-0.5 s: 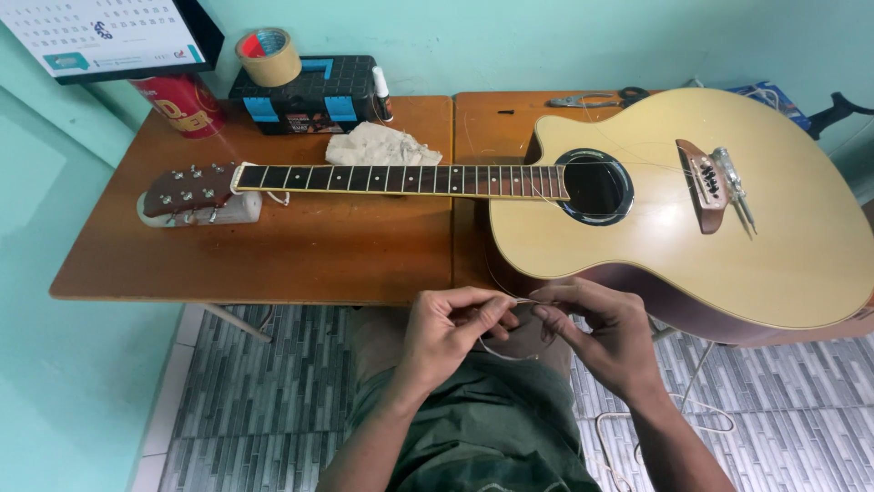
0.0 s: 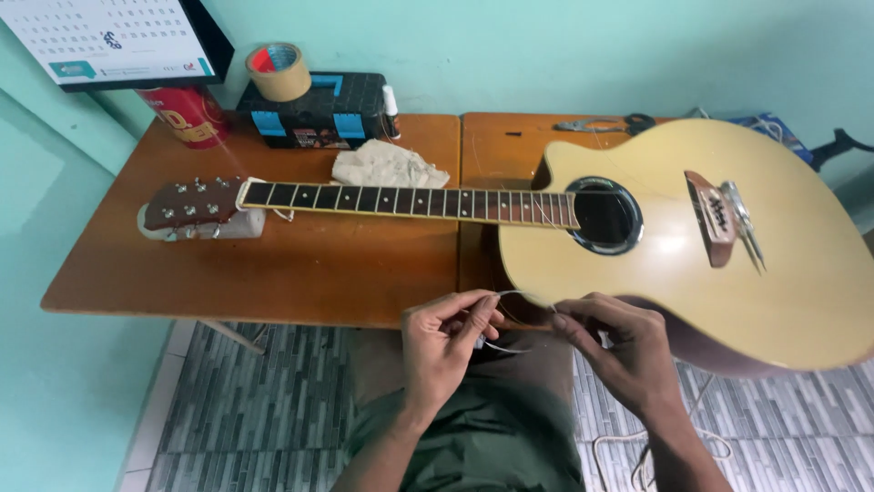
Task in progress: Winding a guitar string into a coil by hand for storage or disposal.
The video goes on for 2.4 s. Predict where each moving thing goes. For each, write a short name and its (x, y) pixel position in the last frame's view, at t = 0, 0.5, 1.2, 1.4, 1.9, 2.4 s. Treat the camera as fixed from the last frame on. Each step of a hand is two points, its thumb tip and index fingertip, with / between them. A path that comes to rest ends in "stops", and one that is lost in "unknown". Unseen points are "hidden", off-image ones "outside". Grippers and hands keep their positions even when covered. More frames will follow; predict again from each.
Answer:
coiled metal guitar string: (518, 323) (534, 245) (522, 131) stops
left hand: (495, 304)/(500, 294) (466, 261)/(477, 255) (435, 250)/(446, 253) (437, 253)/(447, 255) (452, 239)/(462, 243) (678, 215)/(680, 207)
right hand: (552, 326)/(552, 314) (577, 261)/(573, 248) (539, 119)/(542, 122) (537, 127)/(538, 131) (630, 115)/(629, 101) (757, 226)/(767, 216)

